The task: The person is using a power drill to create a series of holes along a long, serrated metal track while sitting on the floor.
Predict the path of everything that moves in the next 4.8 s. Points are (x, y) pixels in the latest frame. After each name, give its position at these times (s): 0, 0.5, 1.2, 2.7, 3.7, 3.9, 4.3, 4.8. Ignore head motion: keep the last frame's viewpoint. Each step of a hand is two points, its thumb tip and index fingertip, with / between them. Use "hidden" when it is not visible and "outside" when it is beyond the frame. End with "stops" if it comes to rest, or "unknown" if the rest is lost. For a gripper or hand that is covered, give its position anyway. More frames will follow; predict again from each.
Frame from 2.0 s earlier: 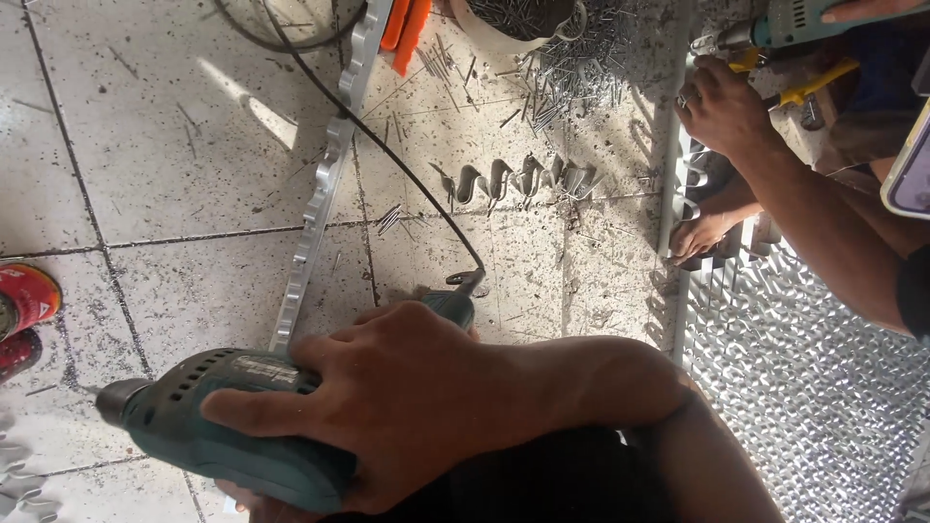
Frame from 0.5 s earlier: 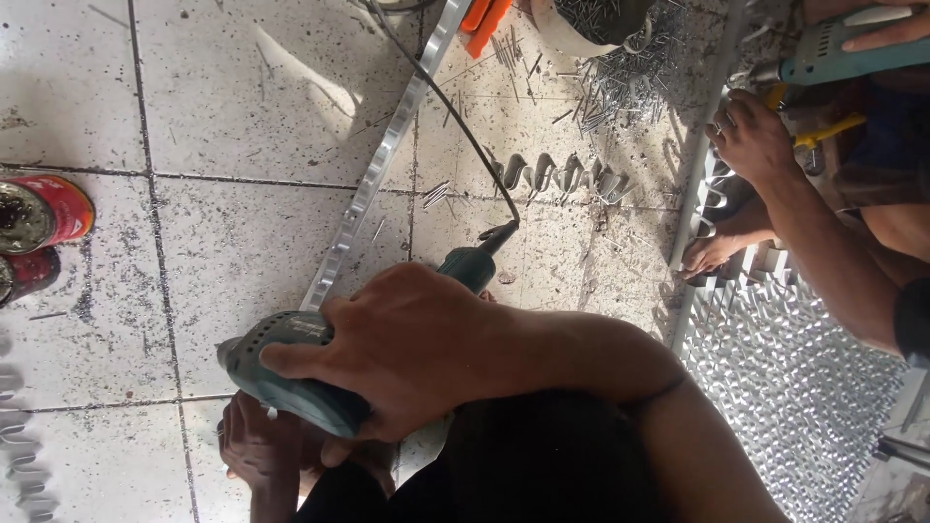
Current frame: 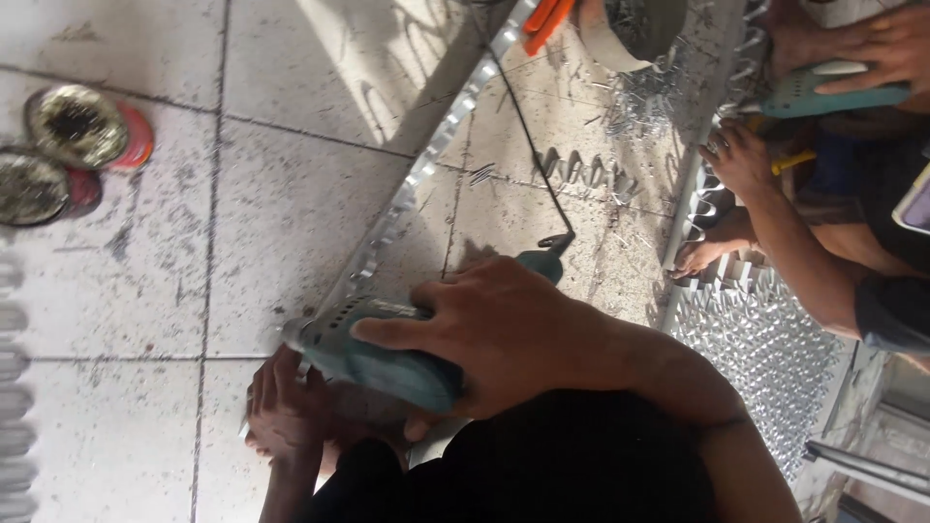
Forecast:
teal corded power drill: (385, 353) (435, 342) (397, 372) (332, 396) (338, 389) (344, 384) (339, 385) (446, 365)
left hand: (306, 368)/(293, 346) (311, 357)/(298, 337) (304, 335)/(291, 327) (312, 328)/(301, 318) (309, 330)/(298, 323) (305, 333)/(294, 325) (305, 335)/(293, 324) (309, 342)/(290, 331)
right hand: (417, 453)/(359, 330) (487, 393)/(409, 316) (440, 410)/(374, 355) (371, 405)/(301, 386) (374, 418)/(313, 376) (380, 412)/(319, 370) (369, 405)/(310, 362) (508, 418)/(424, 351)

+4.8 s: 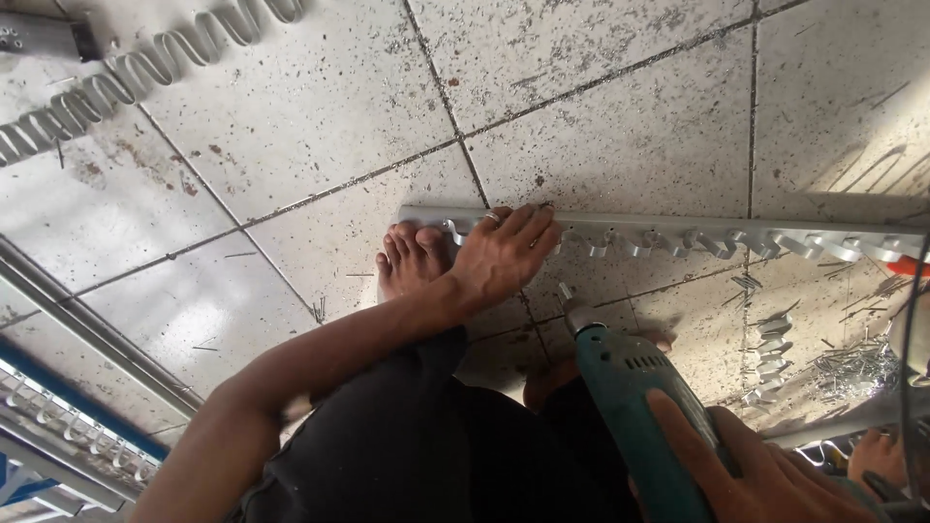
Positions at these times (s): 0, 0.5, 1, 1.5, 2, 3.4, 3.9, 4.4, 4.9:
teal corded power drill: (651, 418) (631, 396) (613, 367) (607, 368) (602, 368) (575, 370) (585, 368) stops
left hand: (541, 242)/(551, 222) (517, 230)/(528, 219) (513, 235)/(526, 224) (513, 234)/(525, 226) (517, 231)/(525, 225) (517, 236)/(526, 223) stops
right hand: (654, 509)/(659, 396) (641, 494)/(637, 371) (614, 437)/(621, 341) (619, 447)/(614, 344) (629, 463)/(610, 339) (589, 405)/(561, 338) (561, 421)/(581, 329) (568, 420)/(588, 334) (569, 408)/(586, 322)

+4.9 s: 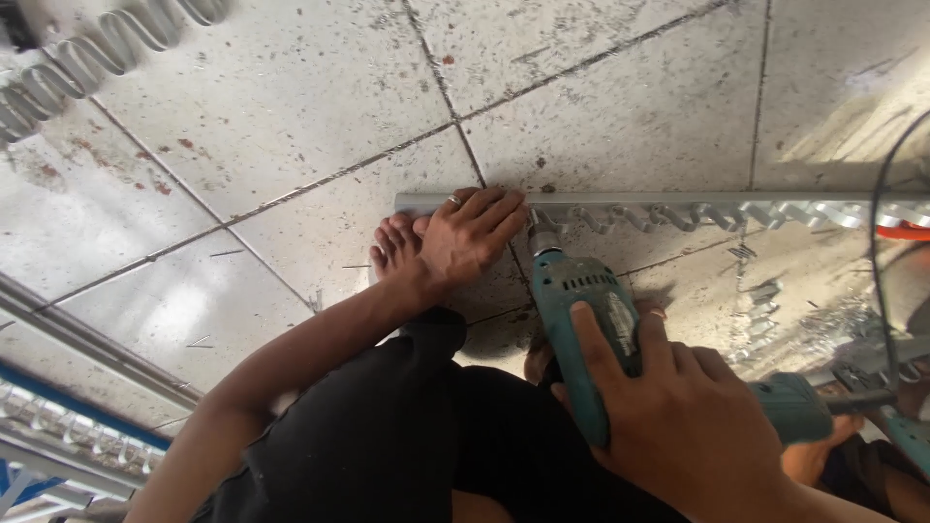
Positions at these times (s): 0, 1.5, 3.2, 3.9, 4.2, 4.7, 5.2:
teal corded power drill: (591, 341) (693, 385) hidden (575, 339) (570, 335) (572, 336) (537, 349)
left hand: (508, 216)/(523, 200) (514, 215)/(524, 199) (467, 206)/(476, 194) stops
right hand: (576, 385)/(592, 298) (705, 459)/(722, 344) unknown

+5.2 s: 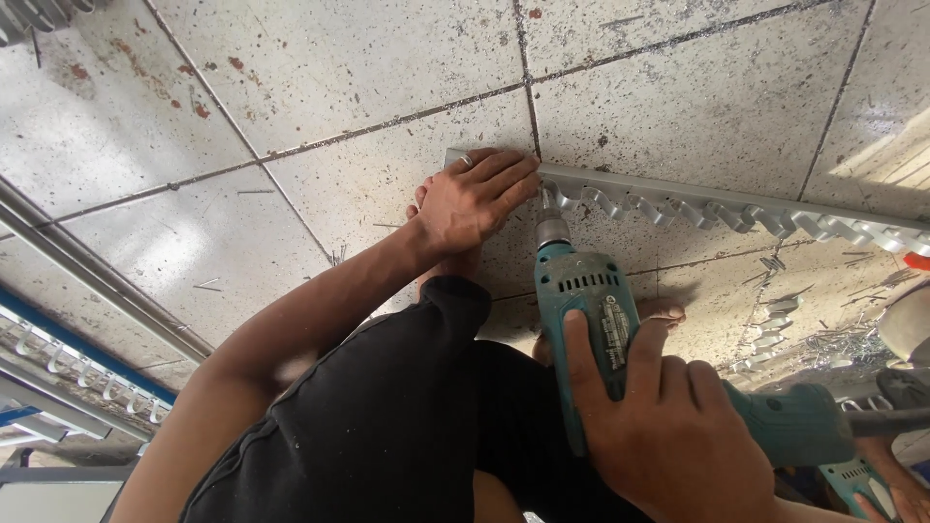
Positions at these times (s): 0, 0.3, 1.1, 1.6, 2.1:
teal corded power drill: (593, 341) (599, 338) (599, 334) (597, 325) (715, 433)
right hand: (619, 374)/(587, 303) (624, 376)/(593, 302) (621, 363)/(595, 289) (603, 366)/(597, 285) (704, 513)/(726, 406)

